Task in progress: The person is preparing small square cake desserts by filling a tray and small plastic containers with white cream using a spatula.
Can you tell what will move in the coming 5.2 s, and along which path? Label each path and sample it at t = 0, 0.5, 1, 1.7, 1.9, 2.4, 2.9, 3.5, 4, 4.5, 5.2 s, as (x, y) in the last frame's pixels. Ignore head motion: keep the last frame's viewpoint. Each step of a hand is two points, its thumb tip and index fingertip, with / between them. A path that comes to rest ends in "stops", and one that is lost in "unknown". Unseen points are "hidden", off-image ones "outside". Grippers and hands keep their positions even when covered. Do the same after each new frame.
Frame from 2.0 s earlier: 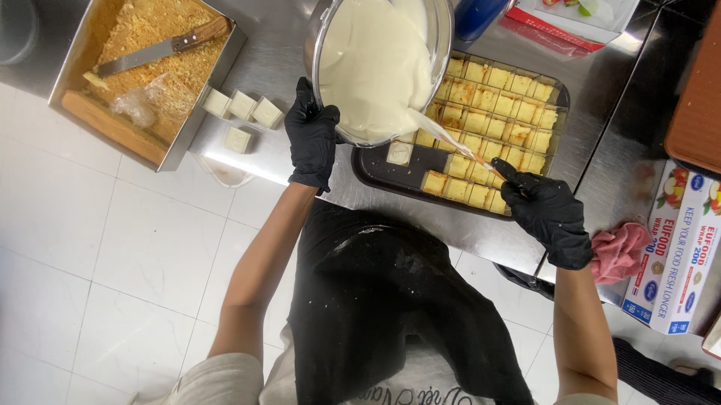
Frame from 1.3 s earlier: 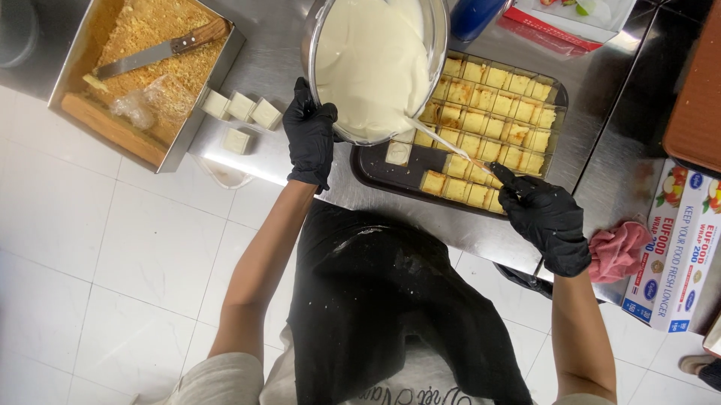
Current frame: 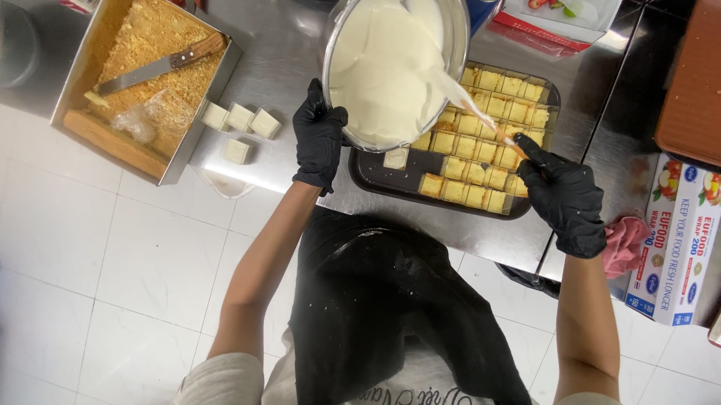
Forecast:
steel bowl of white cream: (395, 65) (410, 68) (409, 70) (409, 69) (409, 68) (404, 67) (399, 66) (414, 60) (413, 50) (316, 50) (319, 54)
orange-handled spatula: (487, 120) (477, 150) (484, 156) (484, 158) (486, 152) (480, 163) (477, 167) (488, 163) (513, 123) (347, 47) (347, 47)
left hand: (341, 114)/(325, 82) (357, 114)/(350, 94) (358, 118)/(335, 83) (359, 116)/(340, 82) (358, 115)/(336, 81) (356, 111)/(339, 83) (351, 109)/(334, 82) (363, 110)/(343, 78) (362, 101)/(360, 90) (286, 109)/(288, 110) (313, 127)/(310, 119)
right hand: (521, 170)/(521, 140) (514, 194)/(512, 172) (526, 204)/(524, 182) (526, 202)/(527, 185) (528, 195)/(527, 183) (526, 206)/(527, 194) (521, 208)/(519, 195) (536, 199)/(535, 185) (562, 171)/(565, 142) (483, 73)/(492, 29) (464, 244)/(462, 261)

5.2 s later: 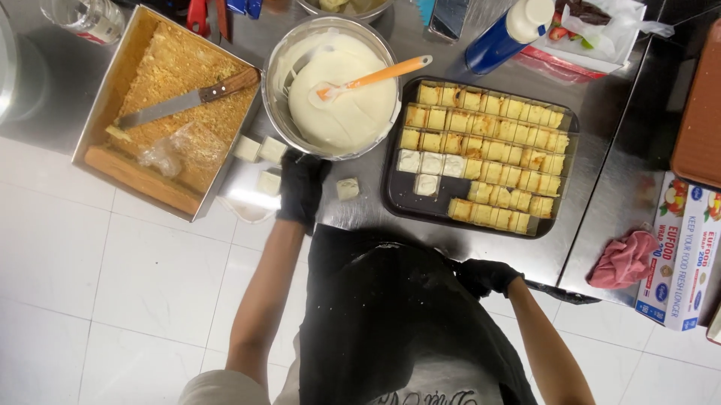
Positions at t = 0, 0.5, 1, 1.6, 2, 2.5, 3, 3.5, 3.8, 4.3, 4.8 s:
steel bowl of white cream: (331, 88) (317, 101) stops
small square cup of cream: (408, 161) (410, 162) (391, 194) (352, 226) (340, 223) (344, 222) (323, 220) (307, 214) (307, 209) (298, 206) (294, 199)
left hand: (321, 156)/(318, 147) (408, 182)/(395, 145) (391, 205)/(380, 181) (364, 227)/(341, 213) (360, 221)/(335, 210) (360, 224)/(338, 206) (347, 216)/(320, 204) (338, 216)/(298, 201) (325, 214)/(304, 204) (316, 209)/(289, 200) (318, 208)/(279, 206)
right hand: (461, 270)/(459, 286) (464, 271)/(458, 275) (487, 264)/(479, 273) (480, 250)/(475, 251) (480, 245)/(476, 250) (484, 245)/(478, 250) (480, 243)/(478, 250) (482, 243)/(475, 247) (481, 244)/(477, 250) (478, 252)/(476, 252) (477, 244)/(476, 253)

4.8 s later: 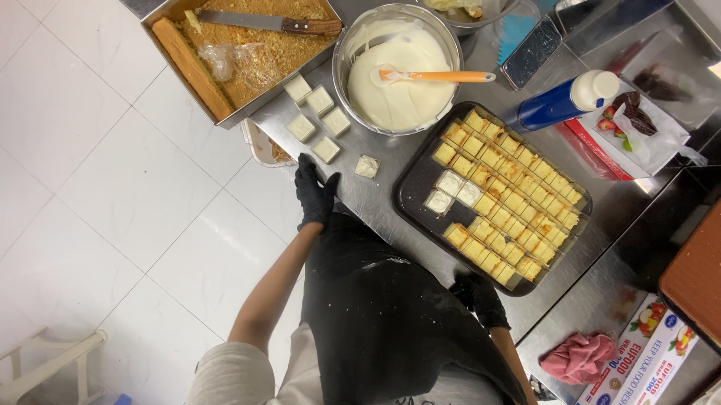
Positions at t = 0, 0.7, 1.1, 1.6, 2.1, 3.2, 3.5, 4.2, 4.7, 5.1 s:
small square cup of cream: (366, 166) (366, 166) (366, 166) (366, 166) (366, 166) (358, 147) (375, 167) (376, 175) (390, 183) (385, 182)
small square cup of cream: (438, 202) (438, 202) (442, 204) (369, 184) (375, 187) (338, 183) (330, 172) (332, 158) stops
left hand: (338, 175)/(303, 155) (426, 223)/(427, 186) (437, 214)/(429, 187) (371, 193)/(357, 171) (378, 194)/(364, 171) (354, 195)/(336, 172) (349, 185)/(329, 163) (360, 210)/(350, 186) (393, 203)/(384, 170) (391, 205)/(388, 169)
right hand: (459, 278)/(454, 286) (464, 278)/(454, 280) (464, 277)/(455, 278) (464, 282)/(457, 285) (460, 282)/(455, 289) (352, 163)/(371, 132) (369, 183)/(386, 157) (373, 189)/(386, 162) (390, 206)/(400, 181) (462, 190)/(467, 171)

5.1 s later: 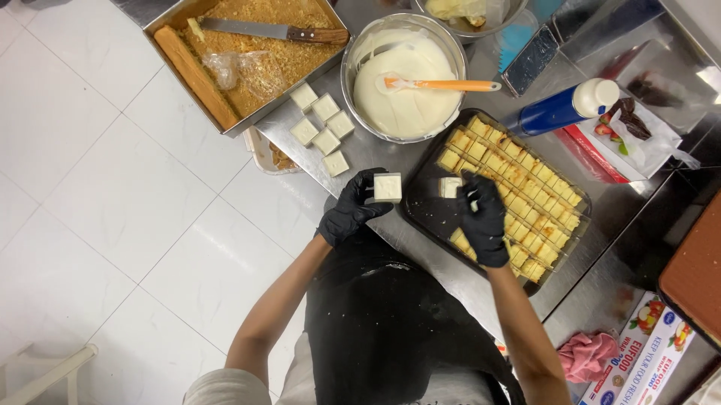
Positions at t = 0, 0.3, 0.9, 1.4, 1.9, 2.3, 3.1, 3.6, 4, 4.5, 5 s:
orange-handled spatula: (437, 84) (437, 80) (414, 129) (436, 129) (488, 106) (495, 103) (487, 113) (491, 108) (482, 113) (486, 109) (496, 103)
small square cup of cream: (386, 187) (375, 157) (344, 126) (357, 120) (399, 86) (411, 81) (408, 91) (410, 85) stops
left hand: (389, 209)/(386, 173) (380, 179)/(368, 143) (353, 149)/(335, 117) (362, 140)/(345, 107) (398, 115)/(395, 70) (409, 111)/(405, 58) (404, 120)/(404, 67) (407, 116)/(406, 64) (408, 115)/(406, 62) (410, 113)/(409, 62) (411, 119)/(411, 70)
right hand: (459, 193)/(464, 174) (479, 79)/(501, 57) (433, 146)/(432, 152) (466, 174)/(459, 174) (550, 170)/(547, 153) (565, 164)/(566, 149) (549, 174)/(548, 156) (552, 175)/(552, 155) (539, 175)/(537, 156) (539, 173)/(540, 152) (550, 167)/(546, 154)

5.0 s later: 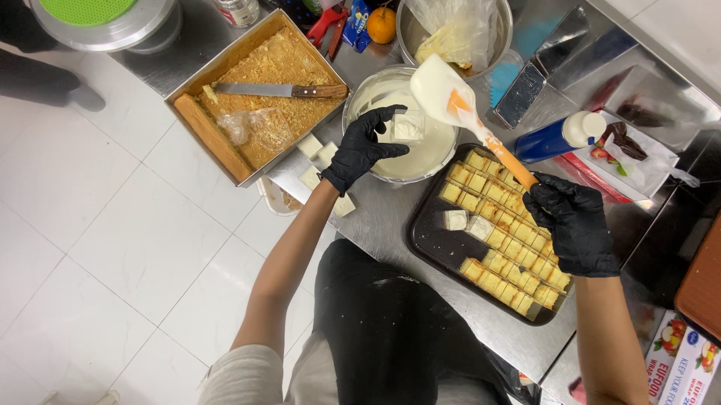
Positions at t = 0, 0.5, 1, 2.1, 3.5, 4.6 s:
orange-handled spatula: (484, 135) (447, 154) (439, 164) (426, 156) stops
small square cup of cream: (407, 125) (378, 234) (378, 233) (381, 194) stops
small square cup of cream: (454, 220) (454, 220) (454, 220) (452, 225) (370, 232) (359, 204)
left hand: (407, 155)/(403, 114) (382, 245)/(375, 221) (384, 244)/(373, 220) (441, 238)/(435, 211) (373, 242)/(361, 221) (361, 226)/(352, 233)
right hand: (539, 191)/(534, 179) (480, 190)/(476, 186) (465, 192)/(461, 190) (470, 294)/(457, 274) (432, 296)/(425, 285) (433, 287)/(424, 275)

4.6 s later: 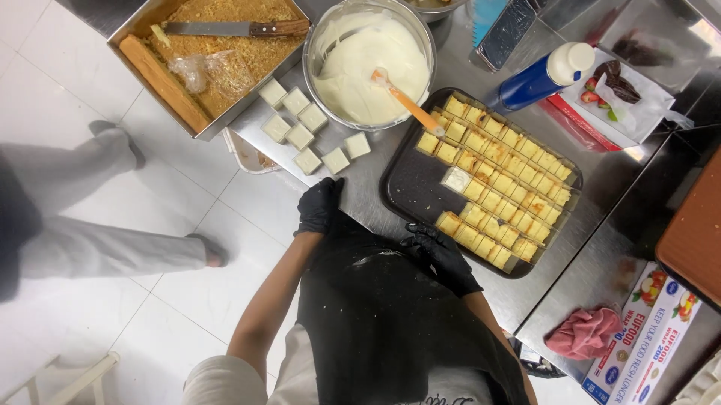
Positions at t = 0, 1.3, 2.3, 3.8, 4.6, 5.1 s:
small square cup of cream: (456, 180) (365, 184) (356, 185) (347, 173) (350, 171) (355, 178)
left hand: (342, 181)/(334, 189) (373, 195)/(358, 173) (367, 195)/(348, 176) (357, 191)/(338, 159) (360, 179)/(341, 160) (365, 193)/(341, 165)

